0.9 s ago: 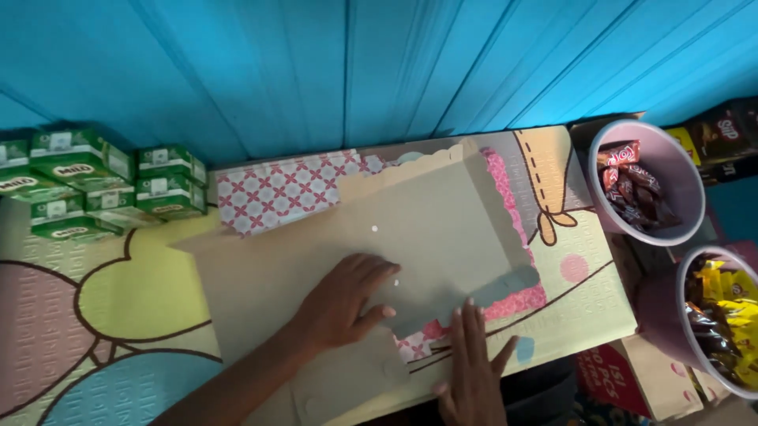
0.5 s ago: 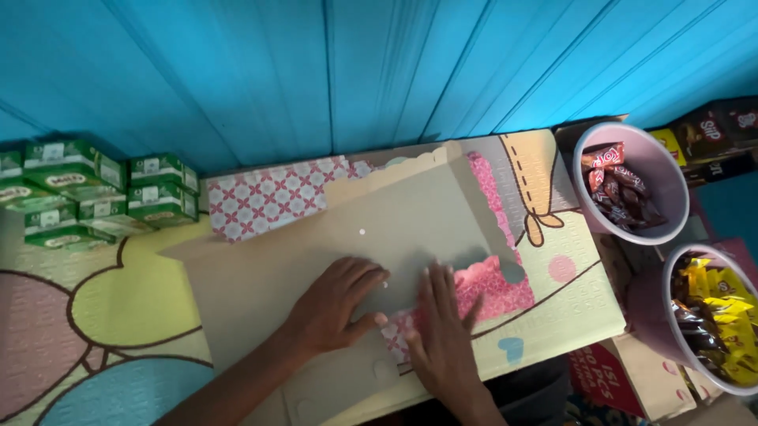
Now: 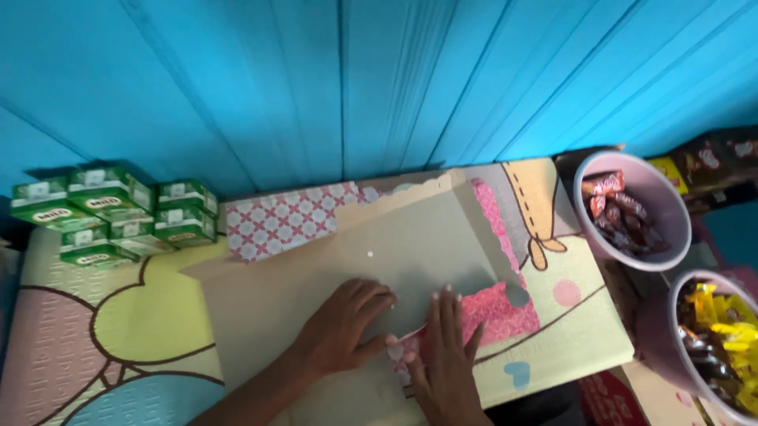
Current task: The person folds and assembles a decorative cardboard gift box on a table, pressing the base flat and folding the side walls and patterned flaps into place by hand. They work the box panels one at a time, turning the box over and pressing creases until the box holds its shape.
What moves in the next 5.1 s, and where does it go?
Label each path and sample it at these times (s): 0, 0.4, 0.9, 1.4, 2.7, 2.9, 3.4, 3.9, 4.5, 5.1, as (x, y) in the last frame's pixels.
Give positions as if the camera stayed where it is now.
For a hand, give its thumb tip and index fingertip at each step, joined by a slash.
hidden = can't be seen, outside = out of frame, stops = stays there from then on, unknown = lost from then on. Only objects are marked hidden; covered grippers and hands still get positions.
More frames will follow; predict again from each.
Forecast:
right hand: (406, 356)/(436, 304) (426, 347)/(426, 333) (409, 341)/(427, 329) (388, 350)/(411, 306) (385, 356)/(410, 311) (428, 342)/(426, 334) (401, 347)/(410, 317) (388, 357)/(409, 307) (392, 352)/(406, 305) (407, 363)/(416, 313)

